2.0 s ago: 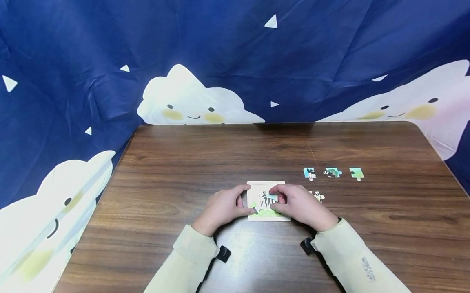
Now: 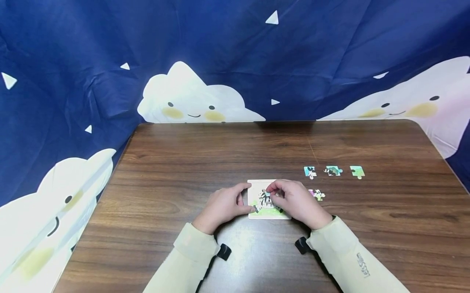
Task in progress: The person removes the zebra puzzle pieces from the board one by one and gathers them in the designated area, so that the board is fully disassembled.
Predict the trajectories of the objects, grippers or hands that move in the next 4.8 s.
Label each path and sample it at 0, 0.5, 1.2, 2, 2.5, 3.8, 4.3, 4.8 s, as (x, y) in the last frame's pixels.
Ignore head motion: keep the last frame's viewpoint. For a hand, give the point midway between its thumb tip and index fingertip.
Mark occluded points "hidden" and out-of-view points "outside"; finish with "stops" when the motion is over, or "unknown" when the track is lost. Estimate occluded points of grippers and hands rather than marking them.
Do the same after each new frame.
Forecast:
black-and-white striped puzzle piece: (267, 198) (270, 199) (287, 199) (320, 196) (334, 194) (339, 195) stops
right hand: (275, 194) (280, 194) (298, 196) (330, 193) (345, 190) (344, 190) (316, 197) (296, 200)

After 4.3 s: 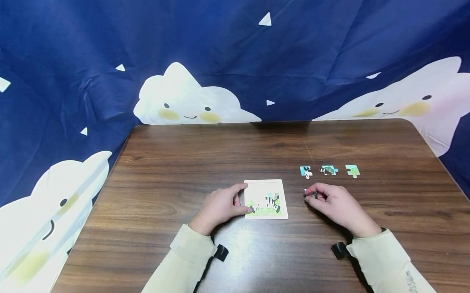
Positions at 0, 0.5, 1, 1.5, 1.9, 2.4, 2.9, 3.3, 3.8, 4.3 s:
zebra rump puzzle piece with blue and green: (275, 198) (275, 198) (275, 198) (274, 198) (274, 198) (273, 197) (283, 194) (293, 194) (311, 194) (329, 193)
right hand: (311, 196) (292, 199) (283, 199) (283, 199) (283, 199) (286, 195) (295, 188) (305, 192) (324, 193) (342, 192)

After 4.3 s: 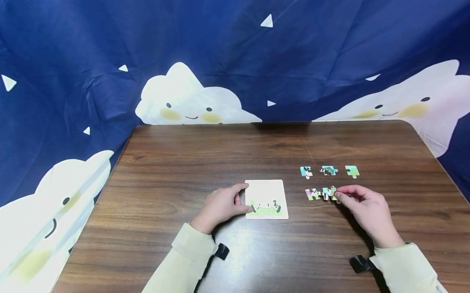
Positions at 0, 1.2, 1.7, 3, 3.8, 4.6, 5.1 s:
zebra rump puzzle piece with blue and green: (329, 193) (358, 193) stops
right hand: (341, 192) (375, 190) (373, 188) (288, 200) (265, 206) stops

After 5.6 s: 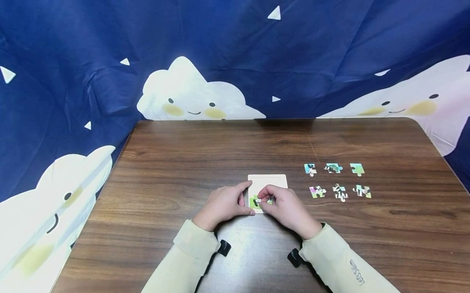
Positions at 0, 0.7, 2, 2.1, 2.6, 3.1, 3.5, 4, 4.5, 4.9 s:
green corner puzzle piece with front hoof: (256, 202) (272, 199) (307, 212) (310, 212) (319, 215) (318, 217) (323, 218) (325, 214) stops
right hand: (266, 202) (281, 197) (315, 208) (319, 208) (329, 211) (326, 214) (330, 215) (326, 208) (303, 206) (289, 204)

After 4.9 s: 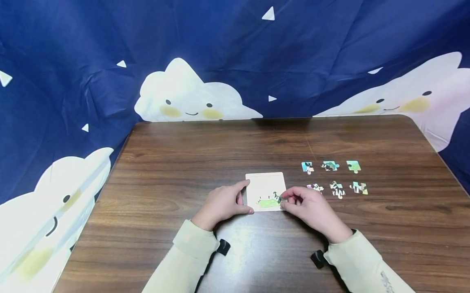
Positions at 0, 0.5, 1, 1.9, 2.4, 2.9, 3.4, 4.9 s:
green grass edge puzzle piece: (267, 203) (267, 203) (265, 203) (266, 204) (265, 206) (263, 206) (263, 208) (298, 211)
right hand: (286, 202) (274, 199) (275, 202) (274, 202) (273, 206) (274, 208) (273, 210) (309, 215)

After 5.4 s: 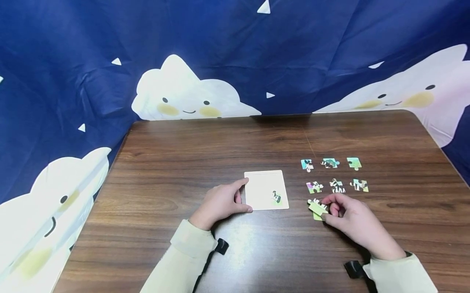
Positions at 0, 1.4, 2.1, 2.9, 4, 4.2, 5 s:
green grass edge puzzle piece: (317, 208) (343, 209) (344, 209) (345, 210) (345, 210) (345, 210) hidden
green corner puzzle piece with striped hind leg: (278, 199) (278, 199) (278, 199) (278, 199) (272, 199) (275, 198) (303, 205)
right hand: (327, 210) (352, 200) (308, 202) (284, 200) (283, 198) (285, 196) (313, 200)

